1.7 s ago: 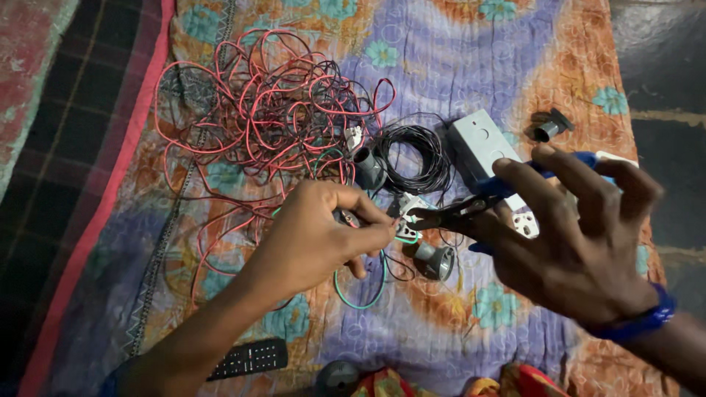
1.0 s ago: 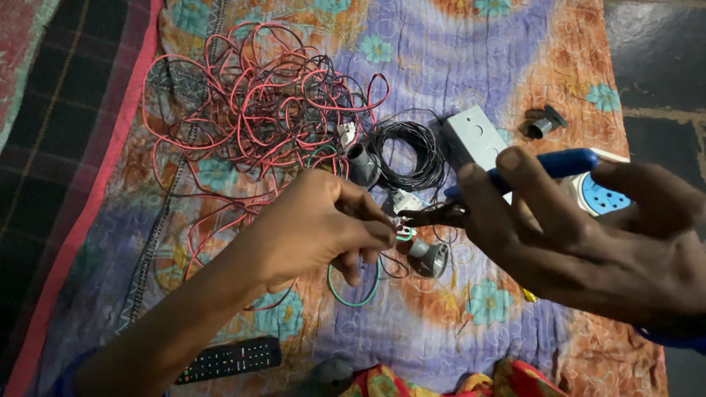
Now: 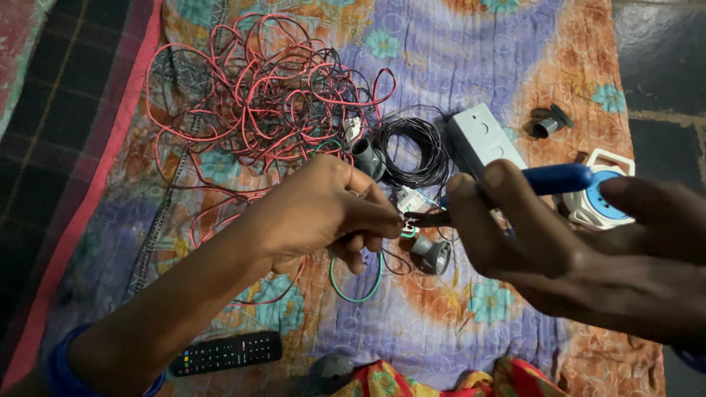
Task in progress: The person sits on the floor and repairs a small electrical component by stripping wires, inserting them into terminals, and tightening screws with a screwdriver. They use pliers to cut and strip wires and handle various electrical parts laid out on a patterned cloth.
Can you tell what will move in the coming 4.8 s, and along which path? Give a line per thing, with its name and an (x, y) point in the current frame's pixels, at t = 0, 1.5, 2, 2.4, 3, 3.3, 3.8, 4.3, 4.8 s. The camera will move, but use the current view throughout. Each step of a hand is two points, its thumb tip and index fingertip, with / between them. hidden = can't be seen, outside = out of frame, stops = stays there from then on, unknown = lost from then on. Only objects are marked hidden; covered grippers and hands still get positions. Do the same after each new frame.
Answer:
blue-handled wire stripper: (485, 201) (470, 272) (492, 202) (503, 219) (431, 230) (511, 210) (483, 201) (463, 220) (462, 220)
small round black socket part with short red wire: hidden (350, 214) (338, 190) (331, 166) hidden hidden hidden hidden hidden
left hand: (396, 219)/(385, 236) (386, 237)/(393, 230) (379, 196)/(375, 199) (369, 160)/(374, 156) (400, 190)/(405, 179) (386, 192)/(391, 192) (396, 218)/(399, 221) (397, 228)/(401, 232) (400, 229)/(401, 229)
right hand: (595, 145)/(475, 187) (516, 300)/(515, 310) (476, 279)/(464, 274) (509, 283)/(471, 245) (421, 276)/(399, 274) (487, 245)/(473, 243) (496, 217)/(496, 212) (478, 250)/(470, 238) (479, 251)/(469, 235)

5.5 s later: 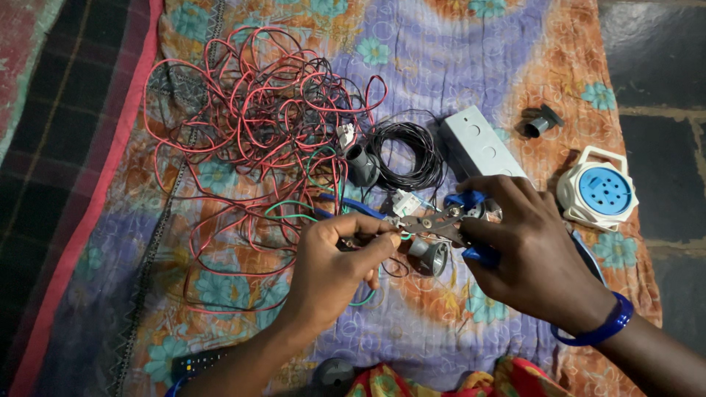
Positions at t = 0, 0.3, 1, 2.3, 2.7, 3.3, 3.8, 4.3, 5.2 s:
blue-handled wire stripper: (455, 228) (456, 228) (456, 236) (454, 239) (461, 235) (456, 240) stops
small round black socket part with short red wire: hidden hidden (352, 246) (357, 250) (357, 247) (356, 244) (357, 245) (358, 243) (371, 259)
left hand: (392, 240)/(395, 238) (392, 239)/(395, 239) (390, 239)/(396, 239) (397, 243)/(399, 238) (397, 242)/(401, 243) (397, 239)/(402, 233) (402, 248)/(405, 248) (403, 250)/(410, 246) (398, 239)/(395, 227)
right hand: (473, 257)/(465, 240) (475, 248)/(466, 233) (481, 248)/(483, 237) (472, 262)/(454, 204) (475, 238)/(474, 212) (456, 266)/(450, 207) (470, 259)/(453, 205) (468, 257)/(453, 202) (466, 256)/(471, 220)

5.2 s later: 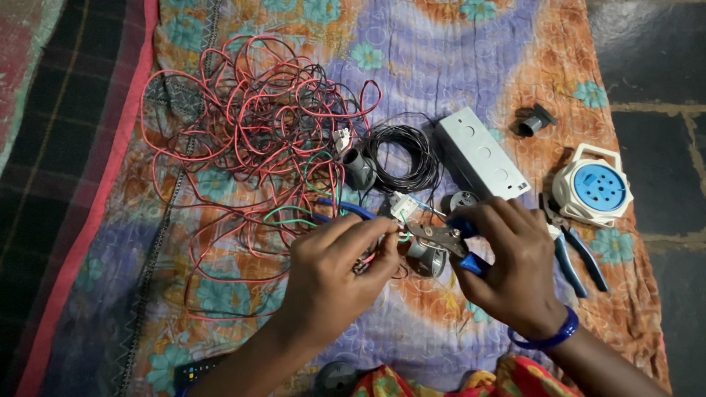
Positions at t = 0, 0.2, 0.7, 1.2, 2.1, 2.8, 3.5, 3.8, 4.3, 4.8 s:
blue-handled wire stripper: (452, 243) (457, 239) (443, 231) (463, 227) (456, 215) (450, 222) (458, 247) (451, 271) (439, 243) (467, 243)
small round black socket part with short red wire: (364, 260) (362, 250) (355, 243) (348, 235) (355, 229) (359, 231) hidden hidden hidden hidden
left hand: (390, 240)/(387, 228) (392, 238)/(390, 222) (404, 249)/(410, 249) (380, 237)/(377, 227) (379, 241)/(380, 233) (387, 245)/(379, 240) (386, 248)/(390, 225) (384, 233)/(388, 215) (367, 218)/(378, 202) (320, 172)/(324, 169)
right hand: (459, 254)/(462, 219) (461, 249)/(477, 204) (444, 269)/(428, 215) (465, 217)/(466, 184) (467, 207)/(435, 184) (461, 206)/(440, 190) (483, 271)/(457, 277) (475, 291)/(457, 309) (443, 262)/(430, 217) (466, 250)/(477, 250)

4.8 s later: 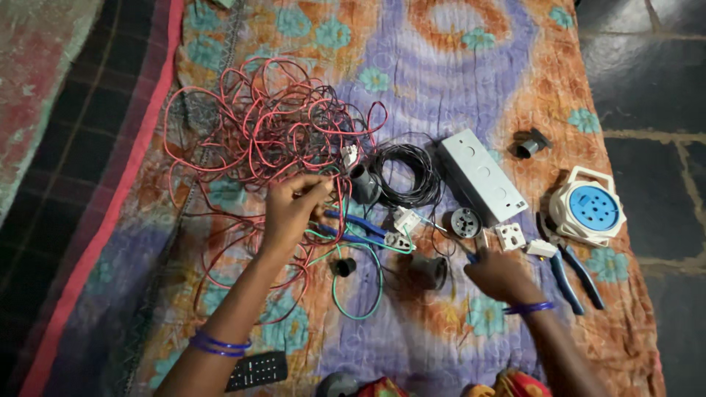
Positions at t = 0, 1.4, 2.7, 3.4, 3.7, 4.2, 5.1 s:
blue-handled wire stripper: (469, 259) (474, 286) stops
small round black socket part with short red wire: hidden (366, 223) (379, 226) (383, 225) (382, 225) (385, 226) (405, 234)
left hand: (329, 185)/(333, 182) (388, 213)/(393, 203) (365, 202)/(391, 195) (380, 232)/(390, 206) (380, 231)/(387, 206) (394, 235)/(397, 210) (412, 238)/(416, 221)
right hand: (467, 266)/(478, 267) (413, 206)/(406, 205) (422, 225)/(427, 227) (409, 251)/(422, 256) (409, 257)/(424, 263) (412, 263)/(426, 268) (546, 215)/(539, 216)

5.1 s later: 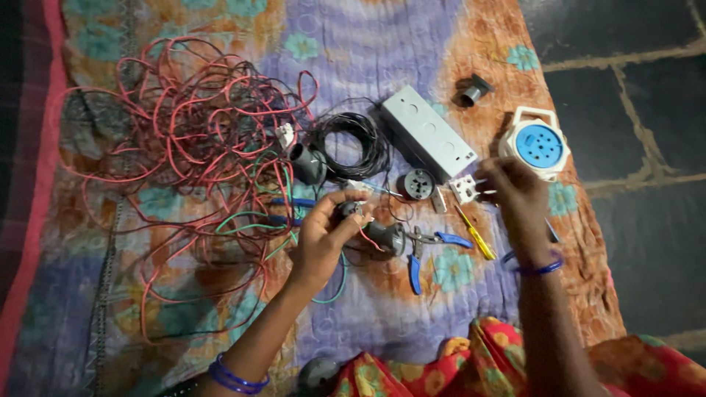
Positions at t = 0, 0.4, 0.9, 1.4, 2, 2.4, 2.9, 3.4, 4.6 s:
small round black socket part with short red wire: (351, 212) (380, 220) (377, 223) (371, 222) (322, 212) (304, 214) (308, 215) (310, 216) (333, 218)
left hand: (358, 215)/(360, 196) (392, 224)/(394, 210) (385, 227)/(387, 211) (381, 226)/(381, 211) (327, 217)/(324, 198) (312, 217)/(306, 198) (316, 219)/(310, 198) (318, 220)/(318, 200) (344, 230)/(340, 198)
right hand: (487, 166)/(482, 168) (503, 207)/(507, 216) (478, 227)/(482, 222) (482, 227)/(488, 227) (371, 284)/(372, 279) (357, 278)/(355, 274) (352, 264)/(341, 257) (349, 268)/(340, 258) (358, 220)/(353, 214)

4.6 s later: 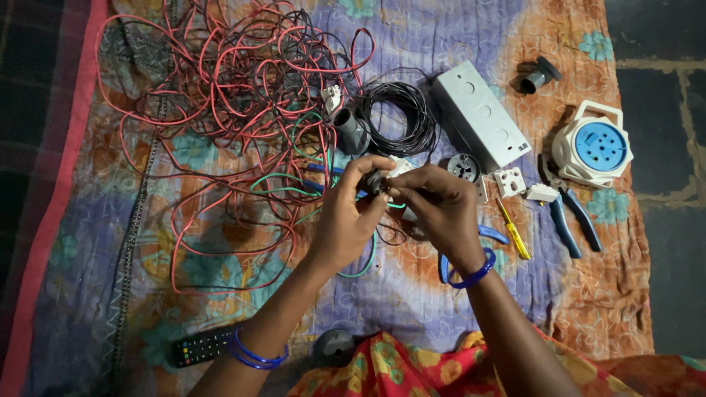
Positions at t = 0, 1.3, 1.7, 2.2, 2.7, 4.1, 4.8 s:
small round black socket part with short red wire: (375, 183) (367, 175) (373, 180) (381, 186) (378, 184) (390, 188) (388, 186)
yellow screwdriver: (513, 229) (513, 229) (513, 229) (513, 229) (505, 224) (464, 190) (459, 194)
left hand: (385, 197)/(388, 163) (379, 183)/(375, 155) (380, 195)/(383, 162) (390, 197)/(389, 169) (386, 194)/(382, 166) (396, 195)/(398, 180) (397, 194)/(399, 178)
right hand: (399, 189)/(395, 182) (378, 184)/(386, 175) (383, 181)/(395, 183) (403, 181)/(413, 186) (499, 232)/(517, 235) (495, 202)/(496, 182) (490, 208)/(494, 187)

